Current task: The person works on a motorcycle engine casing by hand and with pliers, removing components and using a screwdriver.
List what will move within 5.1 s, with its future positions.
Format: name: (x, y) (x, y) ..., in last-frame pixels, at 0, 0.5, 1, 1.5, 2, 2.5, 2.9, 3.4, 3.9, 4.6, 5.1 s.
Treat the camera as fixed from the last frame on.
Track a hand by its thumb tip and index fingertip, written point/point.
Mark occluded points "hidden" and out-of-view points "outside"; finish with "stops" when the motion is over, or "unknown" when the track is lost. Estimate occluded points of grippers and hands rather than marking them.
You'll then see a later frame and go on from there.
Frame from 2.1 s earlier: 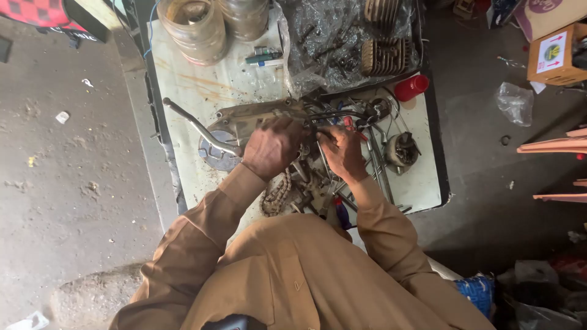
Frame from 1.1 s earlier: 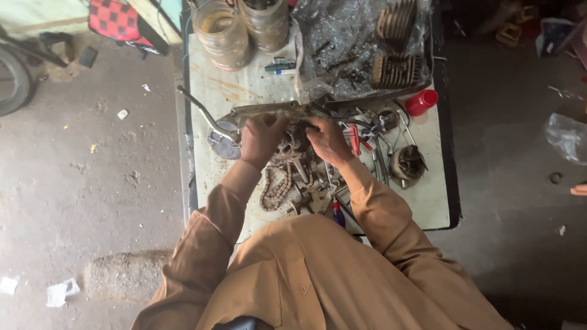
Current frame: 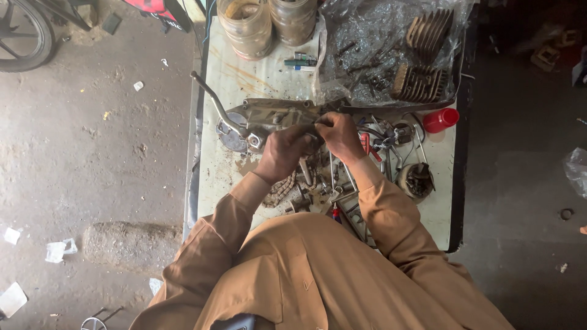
bent chrome kick-start lever: (219, 108) (219, 108) (219, 108) (219, 108) (219, 108) (219, 108) (219, 108) (219, 108) (228, 129) (214, 114) (240, 109)
thin metal hex key: hidden hidden hidden hidden hidden hidden (252, 115) (213, 110) (180, 163) (154, 123) (182, 105)
left hand: (306, 137)/(313, 127) (301, 124)/(299, 107) (299, 124)/(302, 143) (312, 146)/(311, 133) (301, 118)/(303, 130) (301, 124)/(300, 132) (240, 112)/(244, 120) (204, 116)/(205, 121) (168, 172)/(172, 170) (141, 113)/(149, 114) (165, 105)/(175, 107)
right hand: (316, 125)/(316, 126) (317, 126)/(313, 124) (314, 126)/(311, 125) (313, 125)/(311, 126) (315, 125)/(315, 126) (314, 133)/(315, 134) (319, 124)/(319, 125) (312, 114)/(313, 110) (195, 113)/(195, 109) (177, 120)/(194, 104) (219, 81)/(223, 105)

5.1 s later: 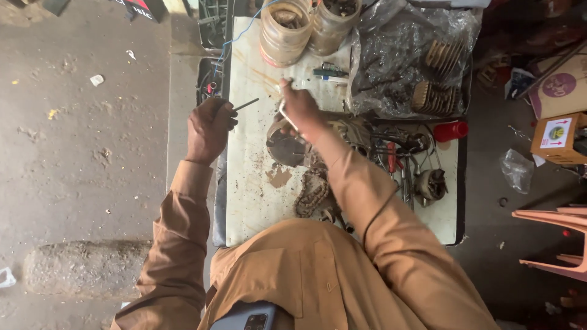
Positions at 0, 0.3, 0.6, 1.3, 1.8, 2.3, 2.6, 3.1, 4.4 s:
bent chrome kick-start lever: (285, 112) (289, 118) (279, 126) (295, 144) stops
thin metal hex key: (244, 105) (244, 112) (251, 108) (318, 105) (318, 117) (316, 121) (313, 126) (315, 126) (313, 136)
left hand: (228, 105)/(231, 107) (230, 110)/(233, 114) (239, 106)/(241, 105) (319, 106)/(309, 112) (312, 107)/(303, 104) (308, 136)/(312, 122) (311, 161)/(315, 127) (312, 138)/(311, 114) (307, 139)/(316, 124)
right hand: (284, 83)/(279, 108) (281, 111)/(278, 104) (275, 135)/(270, 111) (313, 119)/(315, 114) (313, 126)/(315, 123) (313, 132)/(311, 127) (315, 138)/(315, 131) (313, 130)/(322, 134) (309, 138)/(316, 143)

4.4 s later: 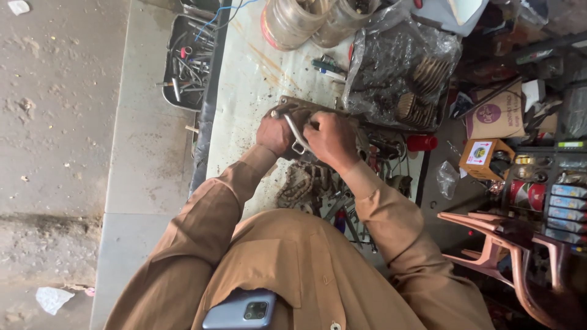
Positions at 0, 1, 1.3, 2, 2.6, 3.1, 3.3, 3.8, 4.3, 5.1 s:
thin metal hex key: (310, 123) (309, 121) (310, 118) hidden hidden (301, 118) (304, 118) (298, 123) (295, 123) hidden
left hand: (296, 123)/(307, 110) (302, 143)/(305, 116) (296, 157)/(303, 117) (294, 143)/(298, 114) (298, 147)/(310, 112) (296, 141)/(303, 114) (298, 120)/(301, 110) (296, 137)/(302, 112) (299, 142)/(305, 109) (292, 102)/(290, 97)
right hand: (306, 125)/(311, 130) (314, 125)/(312, 120) (319, 125)/(315, 106) (314, 126)/(317, 115) (309, 127)/(310, 116) (377, 132)/(381, 124) (382, 141)/(386, 134) (380, 146)/(382, 139) (380, 151)/(383, 144) (379, 163)/(379, 157)

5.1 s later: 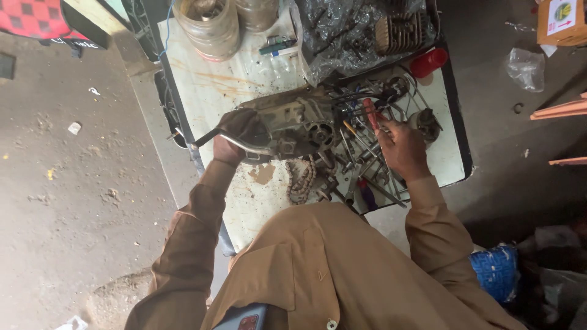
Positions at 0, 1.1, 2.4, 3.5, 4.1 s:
left hand: (255, 118)/(253, 113) (276, 191)/(298, 188) (241, 111)/(231, 109) (240, 112)/(236, 112) (241, 113)/(239, 111)
right hand: (377, 131)/(377, 122) (323, 184)/(314, 174) (369, 141)/(362, 145) (361, 140)/(362, 137) (364, 141)/(363, 138)

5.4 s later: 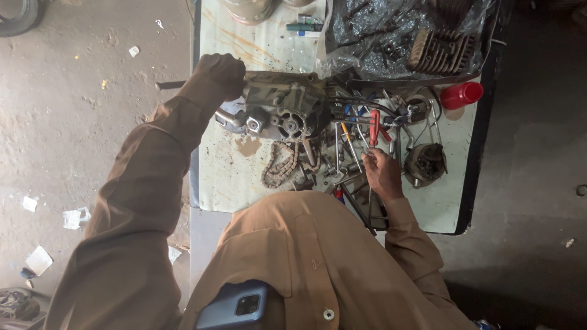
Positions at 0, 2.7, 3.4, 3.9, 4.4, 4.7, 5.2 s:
grey metal engine side cover: (273, 110) (273, 110) (273, 110) (273, 110) (280, 95) (285, 94) (265, 100)
bent chrome kick-start lever: (211, 105) (211, 105) (211, 105) (211, 105) (233, 95) (243, 92) (223, 91)
right hand: (363, 155)/(367, 151) (375, 152)/(379, 146) (368, 154)/(373, 148) (302, 125)/(302, 123) (355, 97)/(366, 95) (350, 102)/(344, 104) (334, 116)/(334, 109)

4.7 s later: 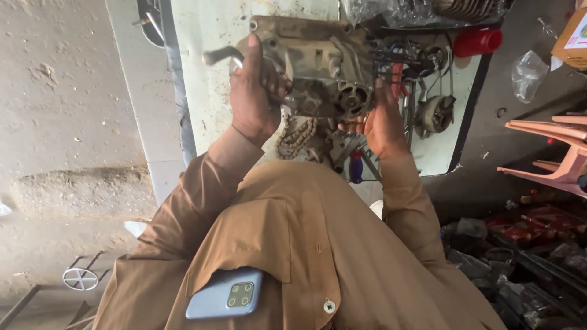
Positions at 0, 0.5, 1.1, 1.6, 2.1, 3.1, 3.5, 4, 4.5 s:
grey metal engine side cover: (314, 73) (313, 90) (339, 107) (381, 84) (503, 54) outside outside stops
bent chrome kick-start lever: (243, 66) (228, 70) (204, 181) (244, 83) (360, 3) hidden hidden hidden hidden
steel socket wrench: (350, 98) (350, 98) (350, 98) (350, 98) (350, 98) (350, 98) (350, 98) (351, 79) (353, 90)
left hand: (245, 39)/(255, 79) (249, 52)/(249, 89) (262, 162)/(273, 159) (254, 80)/(289, 70) (364, 83)/(348, 57) (242, 162)/(236, 158) (263, 154)/(255, 147) (250, 151)/(244, 140) (198, 195)/(194, 187)
right hand: (381, 81)/(359, 78) (381, 104)/(366, 90) (446, 127)/(408, 103) (435, 154)/(414, 115) (495, 108)/(508, 69) (440, 23)/(437, 18) (423, 106)/(418, 103) (344, 98)/(347, 97) (340, 89)/(347, 93)

